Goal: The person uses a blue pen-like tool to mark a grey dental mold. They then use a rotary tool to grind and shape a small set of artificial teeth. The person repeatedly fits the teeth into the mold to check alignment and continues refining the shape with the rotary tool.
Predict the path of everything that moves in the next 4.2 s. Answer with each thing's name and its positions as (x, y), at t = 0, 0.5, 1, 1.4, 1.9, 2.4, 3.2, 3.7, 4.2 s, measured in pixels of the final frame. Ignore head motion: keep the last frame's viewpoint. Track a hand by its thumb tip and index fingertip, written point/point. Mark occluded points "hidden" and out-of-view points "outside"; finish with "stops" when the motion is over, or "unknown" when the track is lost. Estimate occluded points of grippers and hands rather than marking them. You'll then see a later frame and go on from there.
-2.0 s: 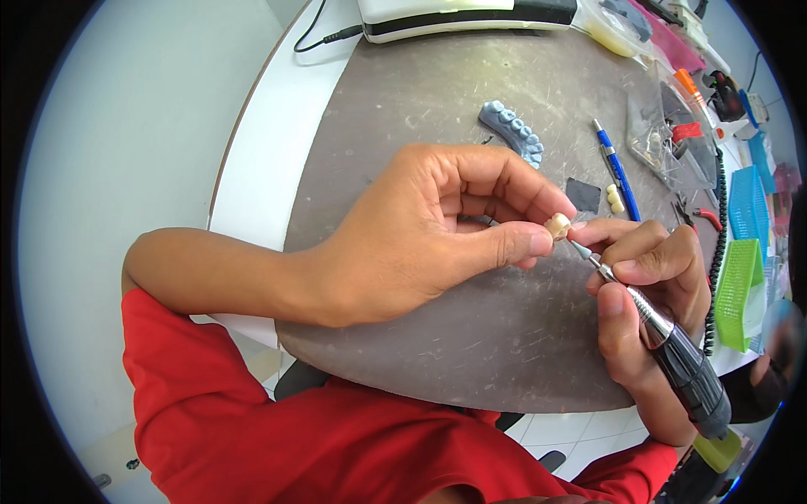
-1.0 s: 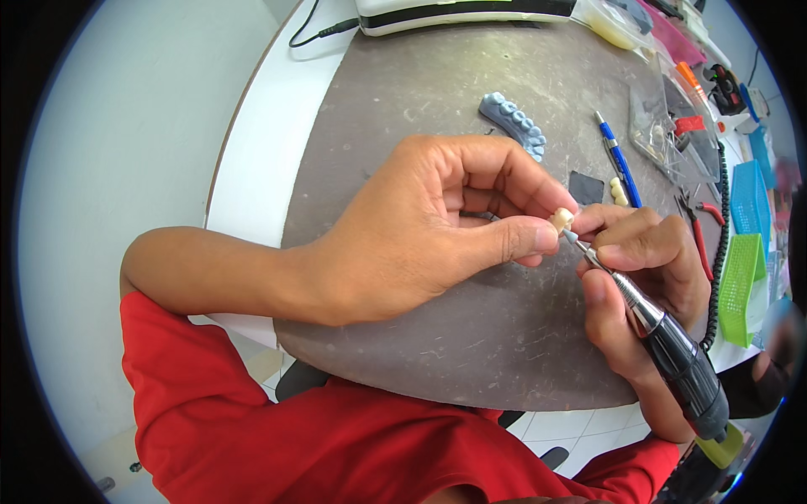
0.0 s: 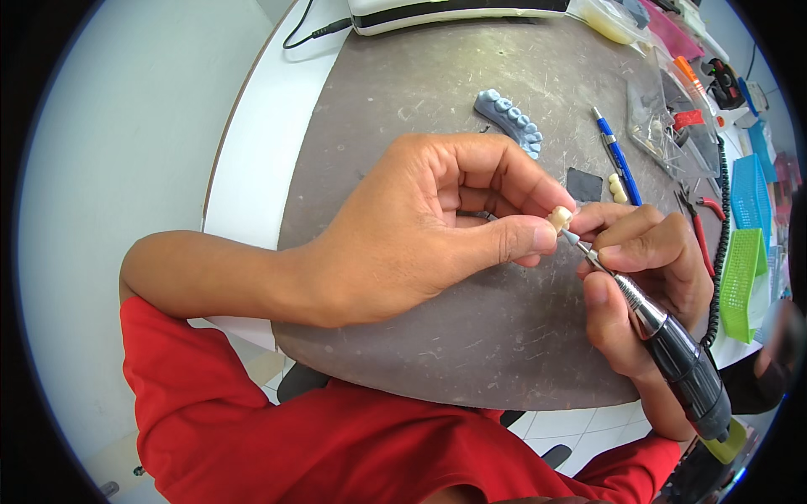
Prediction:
left hand: (544, 242)/(553, 211) (545, 239)/(553, 209) (544, 239)/(553, 207) (550, 230)/(558, 203) (551, 230)/(559, 201) (551, 228)/(560, 200) (547, 225)/(558, 200) (546, 228)/(557, 200) (555, 236)/(564, 206)

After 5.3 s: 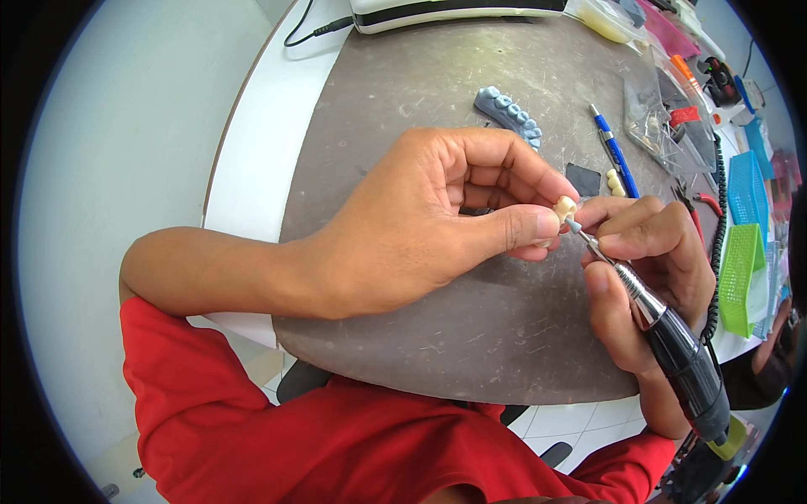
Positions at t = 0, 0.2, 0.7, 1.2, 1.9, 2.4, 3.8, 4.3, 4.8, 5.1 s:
black and silver rotary tool: (666, 329) (665, 328) (681, 292) (662, 292) (679, 334) (658, 339) (665, 327) (665, 334) (668, 338) (672, 342)
left hand: (555, 225)/(562, 201) (552, 225)/(561, 200) (552, 200)/(554, 178) (557, 212)/(565, 195) (552, 217)/(564, 201) (548, 219)/(561, 205) (548, 225)/(557, 212) (550, 235)/(563, 213) (550, 241)/(561, 219) (550, 241)/(560, 220)
right hand: (590, 275)/(611, 248) (590, 278)/(613, 249) (635, 229)/(638, 185) (583, 231)/(620, 198) (612, 275)/(634, 249) (584, 274)/(608, 253) (585, 280)/(609, 255) (589, 282)/(615, 252) stops

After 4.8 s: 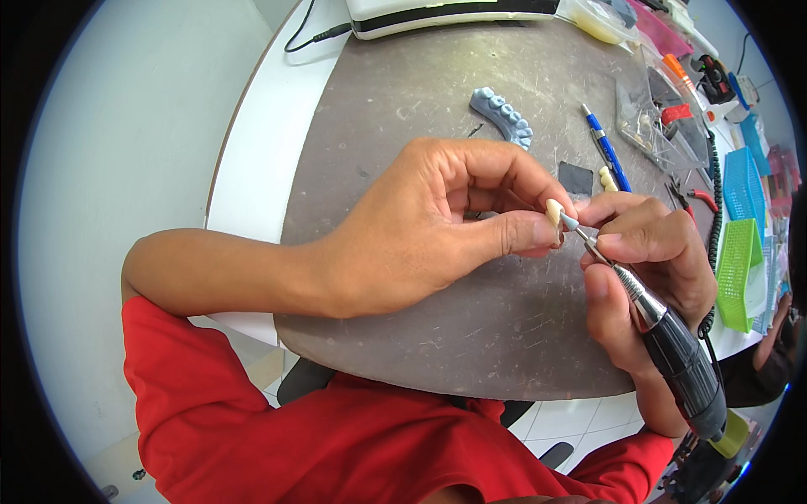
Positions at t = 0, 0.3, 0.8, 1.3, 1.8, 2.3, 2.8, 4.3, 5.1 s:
black and silver rotary tool: (663, 329) (667, 332) (667, 331) (666, 331) (666, 326) (665, 324) (684, 311) (664, 331) (666, 330)
left hand: (545, 237)/(555, 216) (545, 237)/(555, 217) (546, 238)/(556, 216) (546, 237)/(555, 217) (544, 237)/(555, 214) (547, 237)/(557, 215) (553, 206)/(570, 182) (553, 224)/(570, 222) (553, 224)/(569, 225)
right hand: (585, 277)/(611, 249) (587, 280)/(612, 251) (587, 283)/(613, 251) (586, 281)/(609, 251) (585, 281)/(609, 248) (588, 276)/(610, 248) (628, 254)/(638, 227) (594, 298)/(618, 261) (595, 294)/(618, 260)

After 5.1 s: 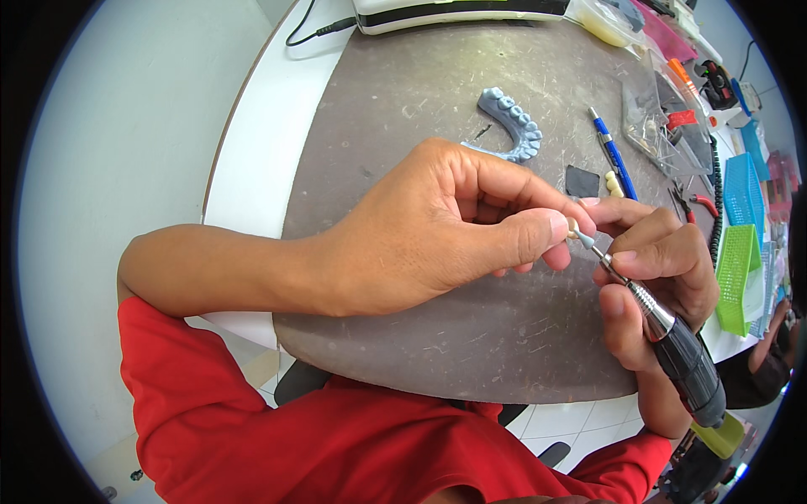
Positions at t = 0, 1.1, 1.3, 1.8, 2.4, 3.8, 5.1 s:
cream artificial teeth bridge: (572, 228) (569, 229) (571, 229) (569, 229) (558, 232) (556, 207) hidden
black and silver rotary tool: (671, 336) (668, 331) (670, 333) (670, 330) (690, 319) (684, 315) (729, 258)
left hand: (563, 229)/(576, 229) (558, 229)/(576, 230) (558, 233)/(574, 235) (555, 230)/(570, 233) (561, 223)/(582, 199) (555, 195)/(570, 181) (493, 240)/(530, 249)
right hand: (602, 300)/(625, 265) (598, 299)/(622, 262) (599, 303)/(622, 269) (600, 298)/(624, 260) (631, 271)/(652, 234) (632, 268)/(637, 232) (707, 278)/(712, 260)

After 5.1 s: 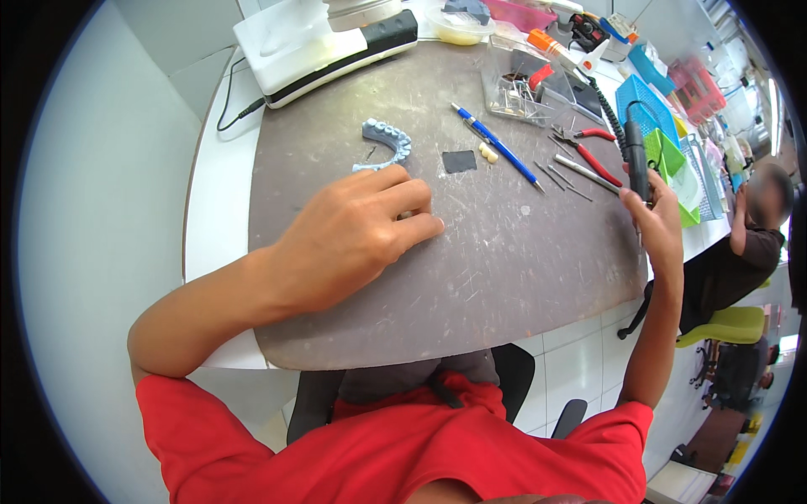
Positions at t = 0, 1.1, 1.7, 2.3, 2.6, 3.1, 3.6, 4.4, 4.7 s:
cream artificial teeth bridge: hidden (364, 109) (382, 128) (387, 150) (394, 150) (401, 154) (406, 159) (409, 164) (409, 165)
black and silver rotary tool: (637, 164) (600, 142) stops
grey-blue dental mold: (392, 144) (399, 144) (457, 155) (451, 144) (459, 139) (440, 145) (439, 149) stops
left hand: (403, 228)/(431, 223) (365, 117)/(373, 103) (379, 124)/(398, 101) (391, 150)/(398, 139) (393, 146)/(402, 130) (393, 158)/(406, 138) (398, 167)/(407, 143) (398, 160)/(396, 159) (401, 163)/(398, 161)
right hand: (626, 192)/(628, 176) (386, 187)/(385, 109) (451, 192)/(441, 122) (437, 190)/(443, 111) (448, 182)/(448, 96) (439, 190)/(443, 103) (442, 195)/(442, 103) (437, 195)/(439, 108) (435, 195)/(439, 112)

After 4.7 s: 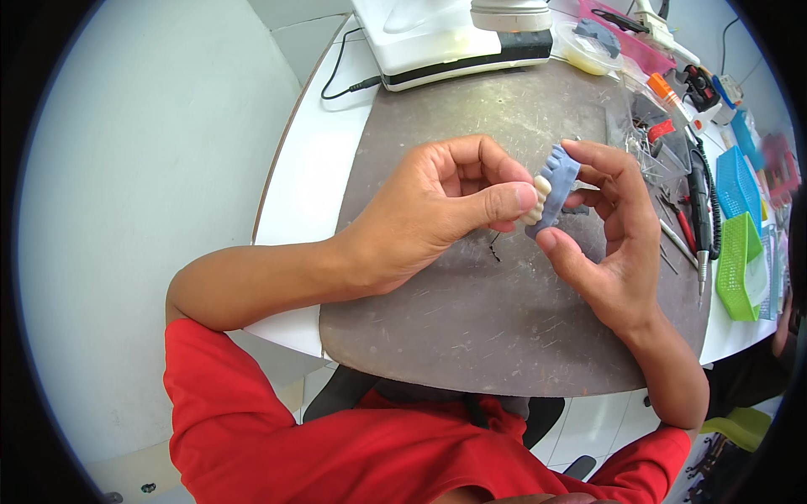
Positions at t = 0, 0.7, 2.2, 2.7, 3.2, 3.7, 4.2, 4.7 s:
cream artificial teeth bridge: (537, 200) (531, 198) (534, 210) (552, 193) (543, 191) (530, 165) (520, 174) (518, 178)
grey-blue dental mold: (556, 186) (547, 188) (552, 194) (565, 191) (556, 200) (523, 220) stops
left hand: (532, 197)/(525, 191) (529, 199)/(524, 184) (529, 201)/(526, 206) (534, 201)/(550, 187) (539, 199)/(535, 168) (520, 186)/(526, 163) (520, 182)/(525, 172) (519, 188)/(519, 179)
right hand: (549, 234)/(573, 150) (541, 232)/(561, 152) (530, 258)/(568, 145) (554, 245)/(574, 140) (549, 232)/(555, 159) (586, 201)/(544, 176) (545, 252)/(545, 158) (545, 250)/(543, 161)

